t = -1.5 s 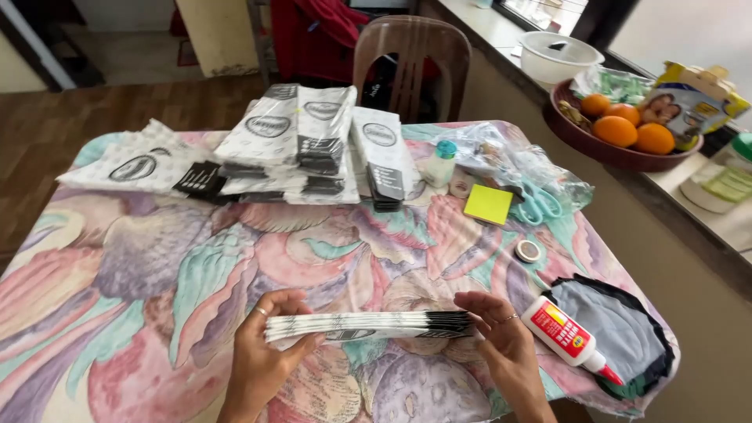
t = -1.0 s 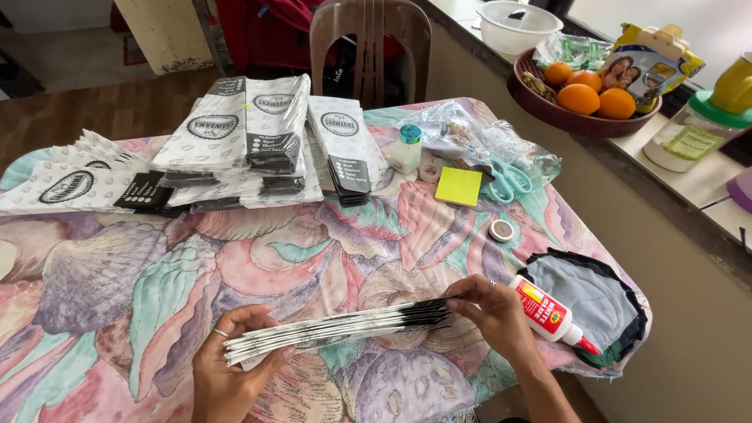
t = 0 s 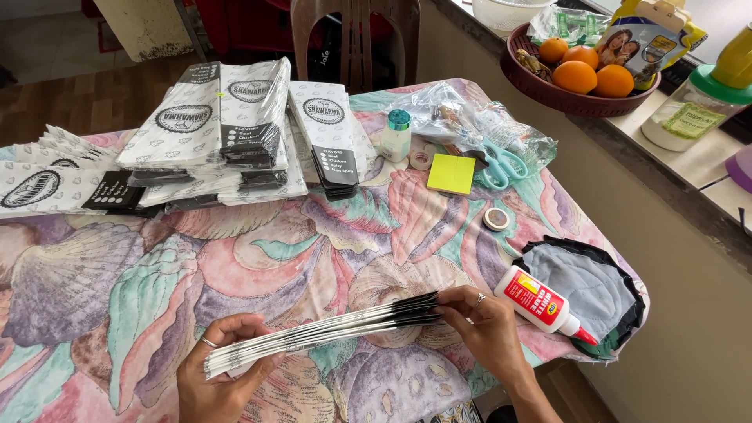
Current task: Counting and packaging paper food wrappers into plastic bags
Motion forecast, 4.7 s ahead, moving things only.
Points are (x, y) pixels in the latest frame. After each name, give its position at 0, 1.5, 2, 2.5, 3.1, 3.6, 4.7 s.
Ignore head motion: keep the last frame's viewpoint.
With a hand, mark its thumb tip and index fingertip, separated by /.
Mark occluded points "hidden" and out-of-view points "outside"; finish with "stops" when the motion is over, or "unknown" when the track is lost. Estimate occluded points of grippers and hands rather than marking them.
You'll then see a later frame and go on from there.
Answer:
thin stack of black-and-white paper wrappers: (324, 334) hidden hidden hidden (47, 419) (4, 166) hidden
thick stack of black-and-white paper wrappers: (56, 183) (56, 183) (56, 183) (56, 183) (56, 183) (56, 183) (81, 197)

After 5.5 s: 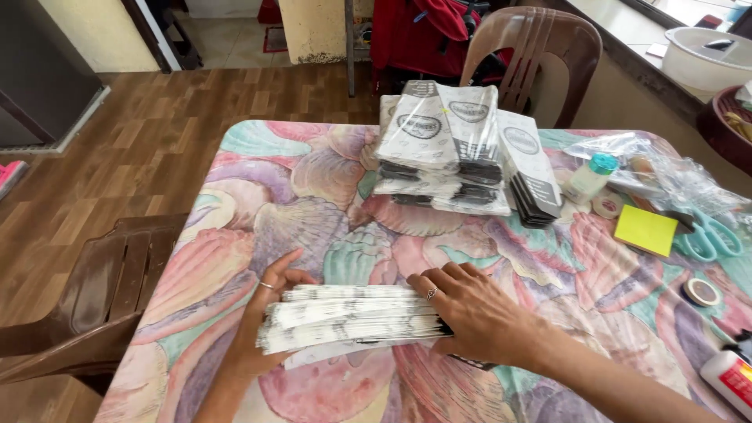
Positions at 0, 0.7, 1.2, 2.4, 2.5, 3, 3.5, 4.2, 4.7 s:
thick stack of black-and-white paper wrappers: (370, 320) (390, 308) (384, 315) (558, 305) (558, 304) (546, 291) (556, 293) (600, 319) (599, 317)
left hand: (316, 322)/(298, 251) (348, 355)/(294, 251) (340, 340)/(314, 274) (558, 357)/(494, 240) (554, 361)/(490, 241) (560, 357)/(480, 253) (556, 368)/(480, 252) (565, 379)/(497, 260) (563, 372)/(496, 256)
right hand: (429, 343)/(410, 277) (396, 387)/(401, 256) (424, 363)/(422, 247) (563, 396)/(579, 279) (556, 411)/(534, 307) (547, 362)/(538, 315) outside/(649, 195) (624, 232)/(598, 241) (621, 243)/(607, 253)

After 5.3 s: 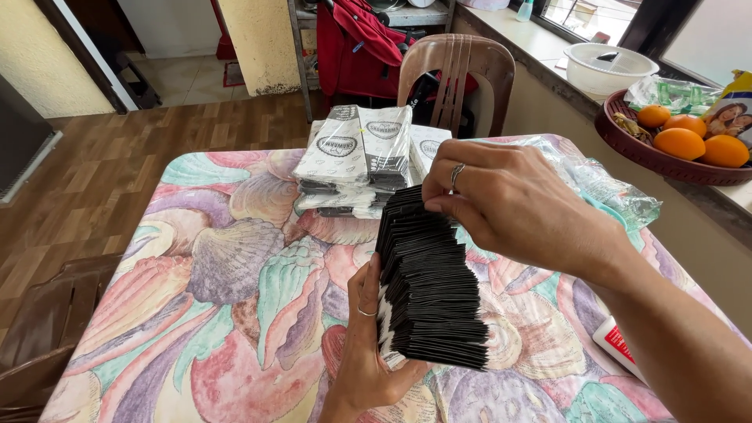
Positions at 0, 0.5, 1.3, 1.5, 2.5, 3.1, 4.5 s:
thick stack of black-and-white paper wrappers: (428, 288) (427, 290) (438, 293) (428, 286) (431, 284) (436, 310) (452, 296)
left hand: (435, 350)/(372, 254) (433, 349)/(365, 253) (424, 339)/(379, 266) (420, 346)/(355, 253) (418, 330)/(395, 284) (417, 369)/(406, 327) (475, 362)/(458, 321)
right hand: (428, 194)/(438, 201) (430, 210)/(406, 188) (434, 335)/(440, 292) (429, 362)/(436, 285) (419, 322)/(431, 291) (452, 346)/(495, 356) (461, 357)/(460, 320)

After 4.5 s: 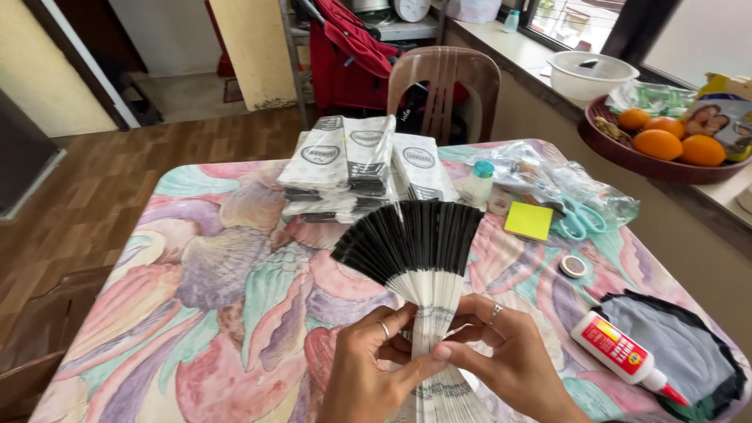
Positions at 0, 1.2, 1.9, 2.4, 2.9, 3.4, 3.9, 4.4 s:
thick stack of black-and-white paper wrappers: (428, 294) (428, 304) (422, 303) (374, 296) (403, 314) (434, 290) (435, 272) (437, 282)
single shawarma paper wrapper: hidden hidden hidden (508, 309) (424, 315) hidden hidden hidden
left hand: (448, 355)/(433, 317) (434, 355)/(435, 327) (433, 355)/(410, 306) (361, 315)/(369, 286) (416, 318)/(404, 292) (440, 332)/(388, 260) (444, 334)/(387, 253) (429, 318)/(384, 270)
right hand: (437, 351)/(438, 317) (435, 349)/(437, 317) (435, 335)/(436, 320) (537, 315)/(529, 278) (446, 312)/(457, 262) (433, 351)/(433, 306) (430, 340)/(429, 329) (433, 313)/(431, 292)

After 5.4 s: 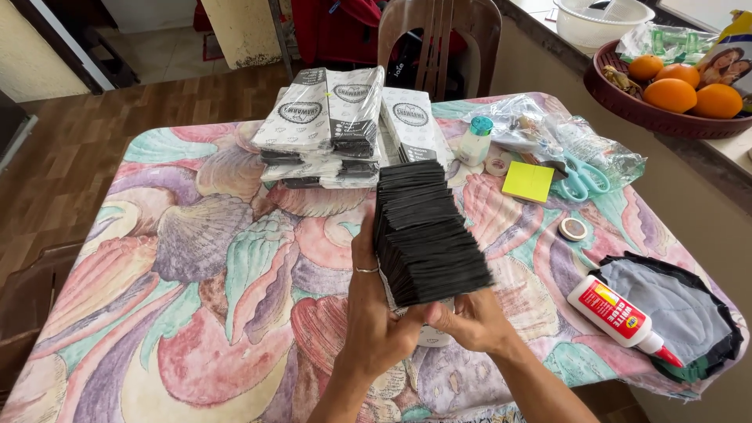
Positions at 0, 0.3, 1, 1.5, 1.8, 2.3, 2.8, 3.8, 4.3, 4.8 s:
thick stack of black-and-white paper wrappers: (428, 249) (427, 254) (436, 244) (433, 240) (442, 255) (426, 282) (409, 296) (417, 248) (415, 243) (430, 266)
left hand: (441, 297)/(365, 210) (433, 297)/(368, 214) (432, 277)/(385, 213) (441, 284)/(383, 217) (447, 304)/(409, 271) (408, 309)/(376, 321) (390, 286)/(386, 270) (418, 281)/(357, 205) (421, 278)/(375, 221) (427, 294)/(402, 256)
right hand: (430, 310)/(445, 274) (428, 307)/(429, 298) (417, 265)/(430, 251) (440, 301)/(427, 296) (458, 280)/(456, 264) (443, 300)/(465, 316) (429, 296)/(424, 287) (413, 295)/(408, 263) (416, 291)/(407, 273) (429, 270)/(440, 256)

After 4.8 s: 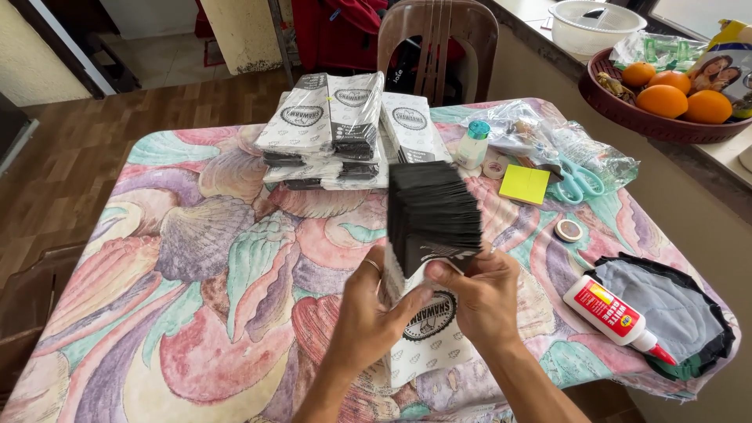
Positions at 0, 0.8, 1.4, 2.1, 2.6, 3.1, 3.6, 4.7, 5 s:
thick stack of black-and-white paper wrappers: (429, 264) (397, 300) (402, 337) (431, 300) (432, 302) (445, 291) (436, 292) (368, 327) (246, 286)
left hand: (426, 292)/(402, 255) (387, 299)/(379, 302) (357, 278)/(319, 224) (353, 347)/(347, 277) (379, 335)/(372, 275) (374, 335)/(358, 272) (352, 347)/(327, 264) (270, 365)/(244, 322) (143, 351)/(107, 314)
right hand: (428, 268)/(439, 255) (421, 307)/(416, 288) (423, 339)/(436, 331) (447, 261)/(435, 281) (438, 290)/(425, 274) (518, 289)/(504, 253) (486, 313)/(496, 266) (438, 311)/(430, 291) (315, 252)/(314, 234)

